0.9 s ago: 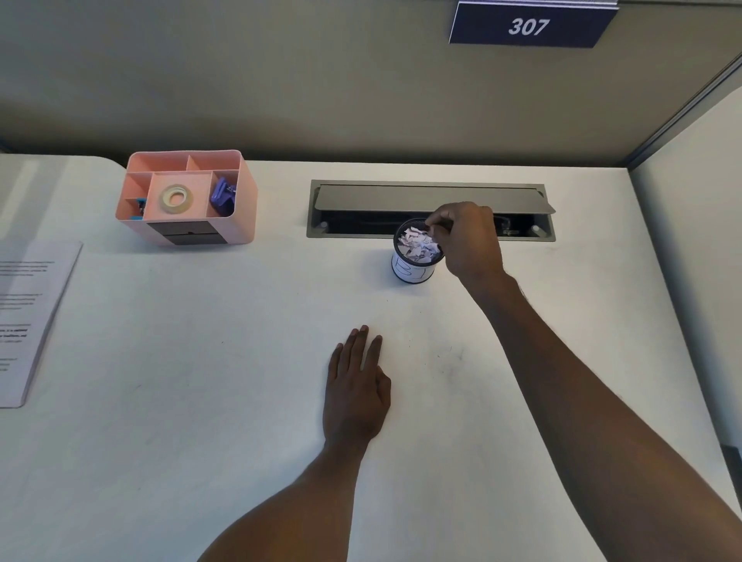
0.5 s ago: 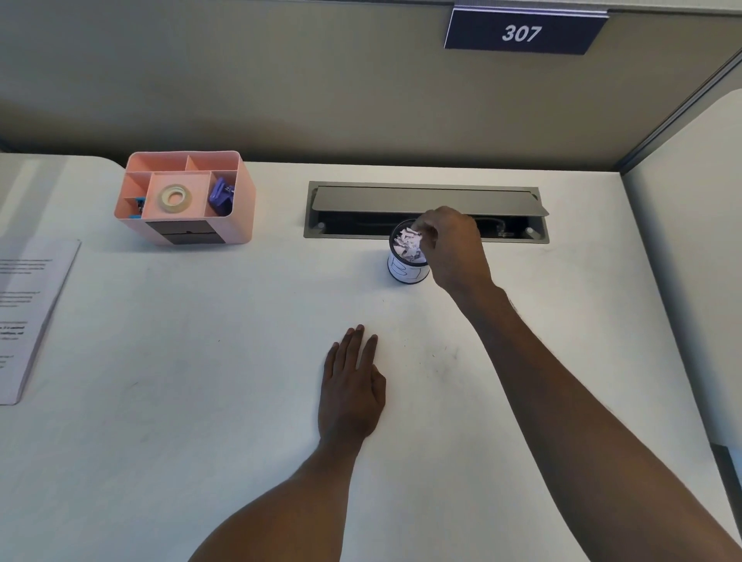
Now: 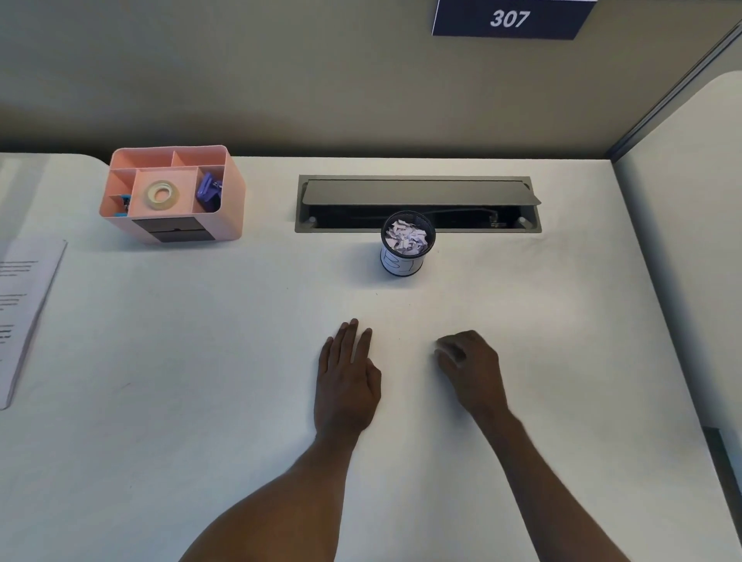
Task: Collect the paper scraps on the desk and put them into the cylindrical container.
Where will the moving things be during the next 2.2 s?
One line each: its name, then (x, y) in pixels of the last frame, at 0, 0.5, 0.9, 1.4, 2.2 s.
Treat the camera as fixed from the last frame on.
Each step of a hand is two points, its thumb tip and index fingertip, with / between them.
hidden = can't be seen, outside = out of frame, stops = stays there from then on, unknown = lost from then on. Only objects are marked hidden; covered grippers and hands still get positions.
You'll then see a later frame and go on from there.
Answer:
tiny white paper scrap: (437, 346) (426, 349) (425, 332) (412, 233) hidden
right hand: (439, 356)/(439, 347) (433, 351)/(429, 355) (431, 334)/(430, 339) (418, 240)/(414, 236) (426, 223)/(419, 218)

